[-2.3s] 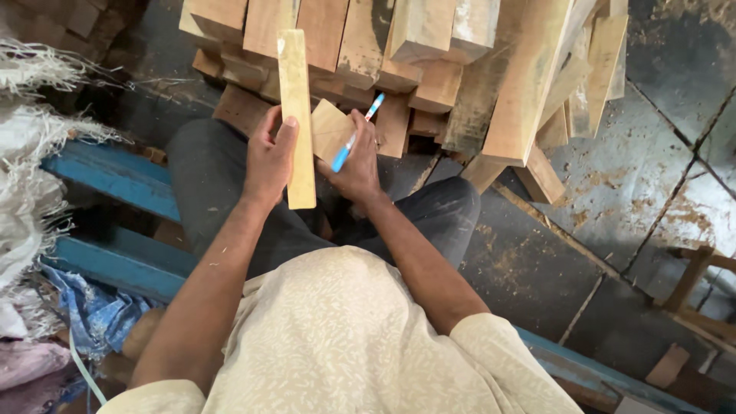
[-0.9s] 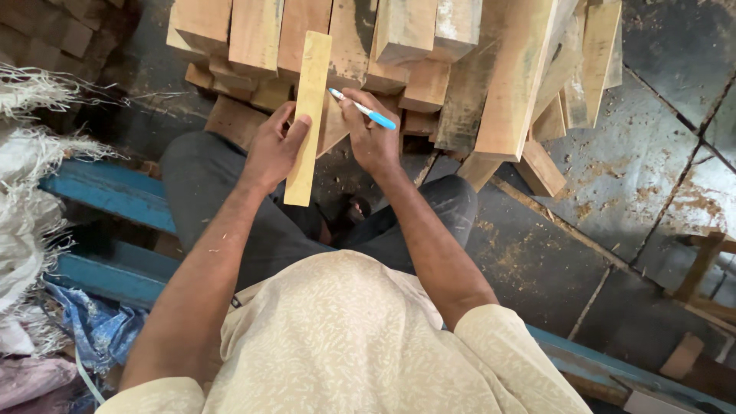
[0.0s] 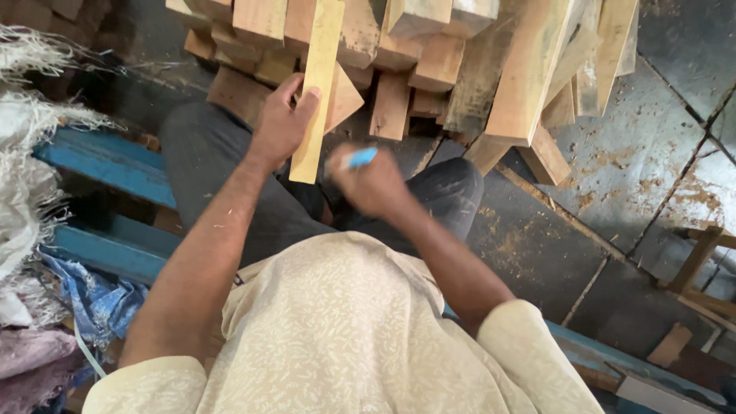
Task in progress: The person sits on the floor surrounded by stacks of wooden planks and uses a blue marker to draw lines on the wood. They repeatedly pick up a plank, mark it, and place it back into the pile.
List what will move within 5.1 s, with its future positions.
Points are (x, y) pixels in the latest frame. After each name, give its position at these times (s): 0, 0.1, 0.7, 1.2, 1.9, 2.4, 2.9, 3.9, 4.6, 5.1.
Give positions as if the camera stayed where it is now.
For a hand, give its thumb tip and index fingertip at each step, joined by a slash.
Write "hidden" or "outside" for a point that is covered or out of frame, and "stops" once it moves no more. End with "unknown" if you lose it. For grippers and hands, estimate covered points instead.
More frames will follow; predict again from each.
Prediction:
flat yellow wooden straightedge: (316, 90) (315, 85) (231, 119) (231, 127) (209, 115) (196, 113) (200, 128) (262, 108) (289, 94) (254, 72)
blue and white marker: (358, 160) (346, 185) (378, 113) outside outside outside (500, 34) (439, 80) (362, 55) (371, 110)
yellowish wooden block with gray stain: (336, 100) (336, 95) (356, 98) outside (543, 9) stops
tan wooden block: hidden hidden hidden hidden outside outside (430, 116) (424, 140) (330, 92) (339, 97)
left hand: (316, 89)/(316, 81) (315, 90)/(314, 82) (226, 116)/(235, 113) (223, 124)/(237, 128) (195, 111)/(213, 108) (183, 107)/(203, 101) (192, 128)/(210, 125) (250, 103)/(266, 92) (283, 95)/(294, 85) (249, 74)/(261, 69)
right hand: (334, 164)/(334, 159) (332, 174)/(331, 167) (331, 124)/(373, 95) outside outside (328, 43)/outside (473, 75)/(497, 46) (423, 121)/(445, 63) (322, 85)/(357, 60) (315, 114)/(373, 92)

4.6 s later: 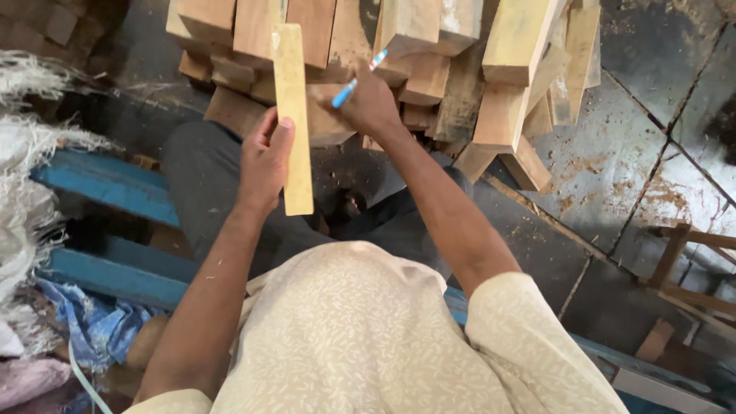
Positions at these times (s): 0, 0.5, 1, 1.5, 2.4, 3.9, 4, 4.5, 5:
flat yellow wooden straightedge: (293, 120) (258, 100) (317, 106) (326, 109) (328, 106) (309, 102) stops
blue and white marker: (359, 78) (369, 130) (368, 109) (396, 113) (383, 103) (363, 123) (368, 123) (375, 93) (366, 91)
tan wooden block: (330, 115) (340, 120) (343, 113) (352, 114) (349, 120) (335, 111) stops
left hand: (289, 121)/(297, 110) (254, 102)/(264, 96) (315, 108)/(322, 101) (327, 109)/(330, 96) (328, 108)/(328, 97) (308, 102)/(315, 95) stops
right hand: (322, 108)/(353, 83) (316, 136)/(370, 113) (334, 141)/(362, 96) (387, 104)/(378, 93) (369, 94)/(366, 84) (338, 148)/(359, 107) (349, 134)/(362, 104) (365, 87)/(359, 76) (351, 88)/(349, 75)

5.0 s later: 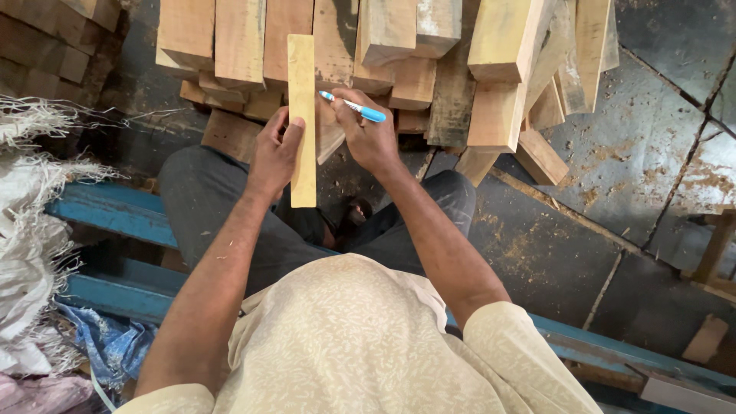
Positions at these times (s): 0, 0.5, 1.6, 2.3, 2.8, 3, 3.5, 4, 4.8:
flat yellow wooden straightedge: (302, 121) (303, 121) (158, 163) (186, 114) (266, 132) (284, 119) (295, 119) (299, 116) (301, 116)
blue and white marker: (352, 106) (349, 108) (286, 136) (333, 166) (341, 146) (340, 145) (374, 138) (363, 113) (341, 183)
left hand: (301, 120)/(307, 114) (303, 122)/(309, 115) (144, 164)/(158, 146) (174, 123)/(195, 108) (260, 132)/(270, 120) (281, 118)/(291, 112) (294, 116)/(301, 107) stops
right hand: (336, 105)/(334, 93) (333, 108)/(332, 95) (321, 152)/(313, 142) (302, 173)/(322, 127) (302, 165)/(343, 133) (304, 164)/(335, 133) (361, 132)/(361, 122) (351, 103)/(347, 93) (318, 181)/(316, 178)

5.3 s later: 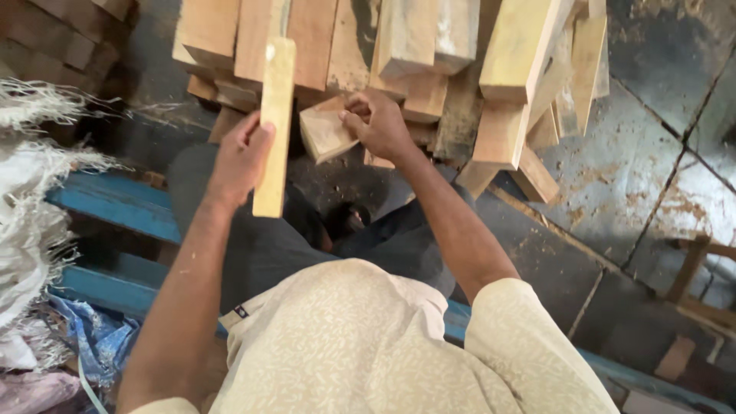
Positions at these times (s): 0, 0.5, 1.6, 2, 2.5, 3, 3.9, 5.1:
flat yellow wooden straightedge: (274, 128) (242, 133) (287, 122) (287, 122) (292, 120) (298, 121) (302, 123) (182, 160)
blue and white marker: hidden hidden outside (275, 65) (372, 22) (358, 101) (347, 106) (337, 102)
tan wooden block: (329, 129) (321, 122) (312, 125) (312, 125) (318, 125) (324, 134) (323, 141) (311, 110)
left hand: (270, 127)/(279, 118) (235, 130)/(249, 126) (283, 121)/(283, 113) (284, 122)/(284, 112) (290, 121)/(292, 112) (297, 123)/(301, 116) (301, 122)/(302, 113) (173, 158)/(189, 151)
right hand: (345, 116)/(351, 106) (321, 74)/(318, 32) outside (302, 43)/(298, 41) (350, 32)/(354, 36) (337, 98)/(331, 96) (325, 102)/(324, 93) (289, 131)/(355, 86)

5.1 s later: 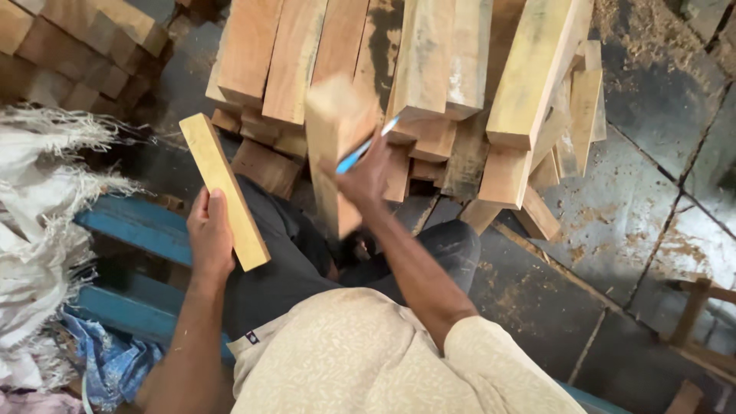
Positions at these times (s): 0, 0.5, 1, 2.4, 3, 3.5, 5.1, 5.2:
flat yellow wooden straightedge: (224, 192) (215, 186) (219, 185) (223, 184) (222, 188) (280, 185) (325, 164) (324, 167)
blue and white marker: (368, 145) (356, 84) (342, 11) (377, 181) (411, 175) (348, 154) (369, 67) (372, 64)
tan wooden block: (340, 149) (337, 100) (334, 47) (367, 110) (367, 110) (367, 110) (372, 38) (366, 55)
reddish-brown wooden block: hidden hidden hidden (319, 102) (370, 205) (328, 175) (347, 166) (345, 168)
left hand: (217, 190)/(230, 183) (206, 189)/(222, 183) (206, 184)/(221, 176) (210, 186)/(226, 181) (212, 192)/(227, 184) (276, 190)/(286, 180) (323, 170)/(323, 161) (324, 168)/(321, 159)

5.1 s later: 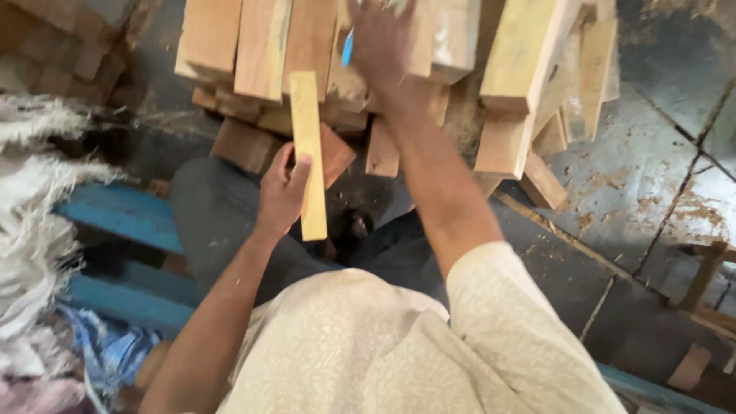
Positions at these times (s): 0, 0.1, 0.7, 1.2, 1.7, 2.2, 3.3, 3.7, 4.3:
flat yellow wooden straightedge: (308, 155) (308, 158) (317, 156) (317, 155) (318, 153) (318, 154) (318, 150) (318, 152) (244, 166)
blue and white marker: (348, 46) (352, 42) (381, 144) (364, 145) (362, 144) (360, 147) (378, 165) (359, 156) (325, 143)
tan wooden block: (348, 14) (345, 33) (365, 48) stops
reddish-brown wooden block: (332, 155) (331, 158) (342, 159) (339, 161) (339, 165) (339, 168) (339, 157) (338, 165) (320, 164)
left hand: (307, 162)/(307, 151) (307, 160)/(306, 150) (316, 159)/(318, 148) (318, 157)/(319, 146) (318, 160)/(318, 149) (319, 160)/(318, 148) (318, 158)/(318, 148) (319, 158)/(317, 147) (239, 170)/(251, 162)
right hand: (353, 28)/(356, 1) (346, 35)/(355, 17) (366, 138)/(361, 130) (347, 140)/(346, 130) (345, 144)/(344, 133) (344, 144)/(343, 134) (361, 168)/(357, 164) (341, 154)/(340, 148) (331, 167)/(308, 134)

